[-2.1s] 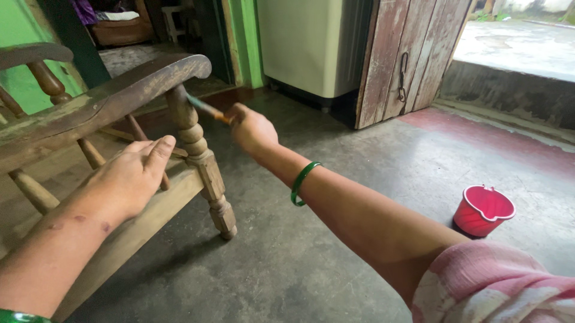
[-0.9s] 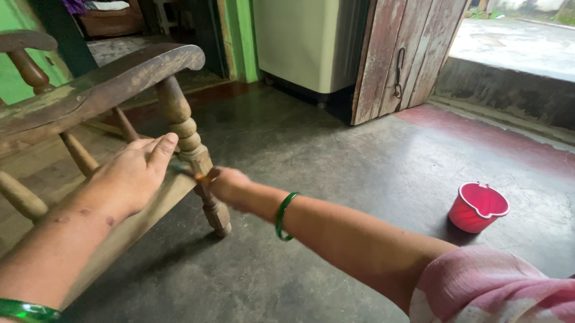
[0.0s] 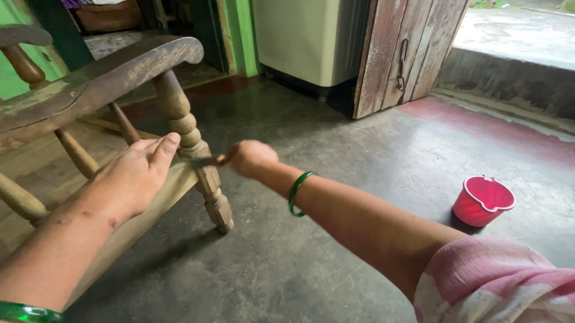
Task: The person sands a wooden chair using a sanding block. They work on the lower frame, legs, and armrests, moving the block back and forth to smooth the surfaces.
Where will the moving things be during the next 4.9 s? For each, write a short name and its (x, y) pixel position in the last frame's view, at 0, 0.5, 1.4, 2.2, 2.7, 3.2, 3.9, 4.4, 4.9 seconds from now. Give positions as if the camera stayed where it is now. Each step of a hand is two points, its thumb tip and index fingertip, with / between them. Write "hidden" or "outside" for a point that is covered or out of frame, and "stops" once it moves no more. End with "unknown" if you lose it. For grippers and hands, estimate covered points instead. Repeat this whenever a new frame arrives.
small paintbrush with orange handle and teal bristles: (213, 161) (174, 211) (238, 187) (135, 37) outside hidden hidden hidden outside
left hand: (174, 135)/(169, 142) (174, 134)/(168, 141) (187, 138)/(179, 144) (71, 71)/(76, 66) outside unknown
right hand: (228, 158)/(231, 161) (193, 211)/(184, 211) (252, 181)/(261, 182) (178, 62)/(162, 40) (53, 107)/(32, 88) outside unknown

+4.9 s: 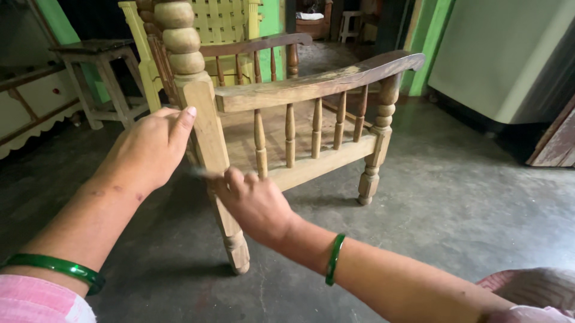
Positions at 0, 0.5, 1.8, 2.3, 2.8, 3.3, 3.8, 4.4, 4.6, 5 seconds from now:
small paintbrush with orange handle and teal bristles: (207, 174) (219, 196) (208, 159) (207, 176) (209, 189) (219, 202) (229, 186) (239, 179) (209, 205) (251, 181)
left hand: (189, 109)/(187, 124) (197, 119)/(190, 136) (187, 134)/(177, 153) (192, 151)/(173, 172) (179, 160)/(163, 173) (184, 167)/(169, 175) (189, 167)/(174, 174) (192, 165)/(177, 170) stops
right hand: (237, 201)/(223, 178) (236, 215)/(223, 193) (238, 190)/(225, 169) (238, 202)/(224, 178) (232, 211)/(218, 192) (235, 220)/(228, 203) (258, 196)/(244, 186) (260, 202)/(252, 187) (235, 234)/(227, 213) (274, 202)/(263, 186)

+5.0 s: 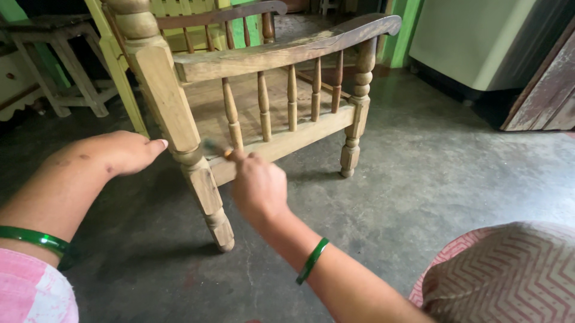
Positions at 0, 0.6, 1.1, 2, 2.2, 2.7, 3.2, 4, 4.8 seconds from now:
small paintbrush with orange handle and teal bristles: (222, 152) (233, 149) (187, 190) (192, 188) (231, 163) (186, 195) (222, 169) (233, 155) (229, 155)
left hand: (163, 142)/(146, 149) (163, 145)/(143, 152) (169, 150)/(152, 155) (177, 153)/(163, 160) (177, 154)/(159, 161) (178, 155)/(161, 161) (175, 157)/(155, 165) (173, 158)/(155, 163) (171, 162)/(151, 168)
right hand: (247, 172)/(235, 156) (254, 174)/(242, 155) (213, 216)/(202, 191) (216, 216)/(205, 195) (253, 182)/(241, 166) (211, 223)/(197, 200) (245, 189)/(233, 173) (251, 168)/(244, 161) (248, 157)/(241, 155)

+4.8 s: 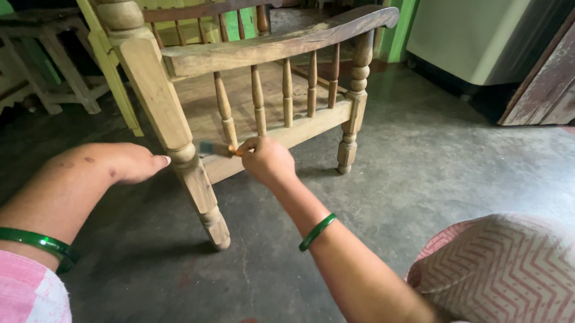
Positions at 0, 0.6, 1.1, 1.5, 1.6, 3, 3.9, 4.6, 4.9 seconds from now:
small paintbrush with orange handle and teal bristles: (226, 151) (214, 164) (212, 168) (227, 208) (226, 215) (228, 215) (221, 217) (227, 215) (245, 197)
left hand: (167, 159)/(146, 165) (165, 158)/(144, 166) (171, 163)/(148, 170) (175, 165)/(153, 170) (175, 167)/(153, 170) (172, 166)/(151, 170) (169, 167)/(148, 168) (180, 170)/(156, 175) (183, 172)/(160, 176)
right hand: (244, 152)/(237, 151) (235, 167)/(231, 164) (232, 178)/(228, 174) (240, 225)/(236, 216) (242, 231)/(236, 220) (238, 239)/(228, 224) (227, 243)/(219, 228) (248, 241)/(232, 229) (260, 202)/(259, 190)

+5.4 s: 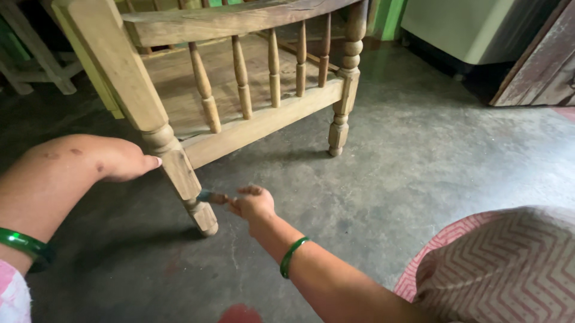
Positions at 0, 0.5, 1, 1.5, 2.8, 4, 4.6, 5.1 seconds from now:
small paintbrush with orange handle and teal bristles: (218, 198) (218, 196) (220, 205) (223, 215) (212, 215) (242, 223) (219, 222) (225, 202)
left hand: (158, 161)/(131, 169) (167, 160)/(145, 164) (172, 164)/(151, 168) (179, 167)/(155, 175) (187, 173)/(164, 182) (192, 178)/(171, 182) (195, 177)/(173, 182) (191, 182)/(171, 185)
right hand: (232, 199)/(237, 193) (234, 199)/(238, 192) (234, 210)/(236, 204) (234, 229)/(232, 223) (236, 206)/(227, 207) (255, 226)/(254, 229) (241, 230)/(241, 231) (237, 206)/(237, 206)

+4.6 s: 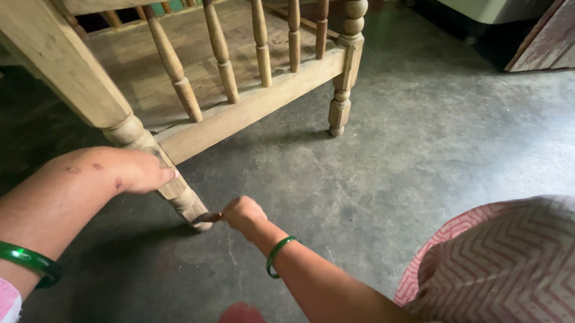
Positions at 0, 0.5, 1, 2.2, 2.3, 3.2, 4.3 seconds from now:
small paintbrush with orange handle and teal bristles: (210, 217) (214, 196) (205, 196) (215, 209) (237, 208) (205, 176) (240, 147)
left hand: (175, 172)/(152, 178) (171, 177)/(150, 181) (184, 177)/(174, 181) (186, 176)/(170, 179) (186, 175)/(169, 180) (181, 169)/(171, 175) (185, 163)/(170, 165)
right hand: (234, 225)/(234, 224) (228, 199)/(228, 199) (222, 215)/(216, 207) (237, 204)/(233, 200) (249, 203)/(245, 200) (230, 186)/(225, 185) (253, 159)/(249, 156)

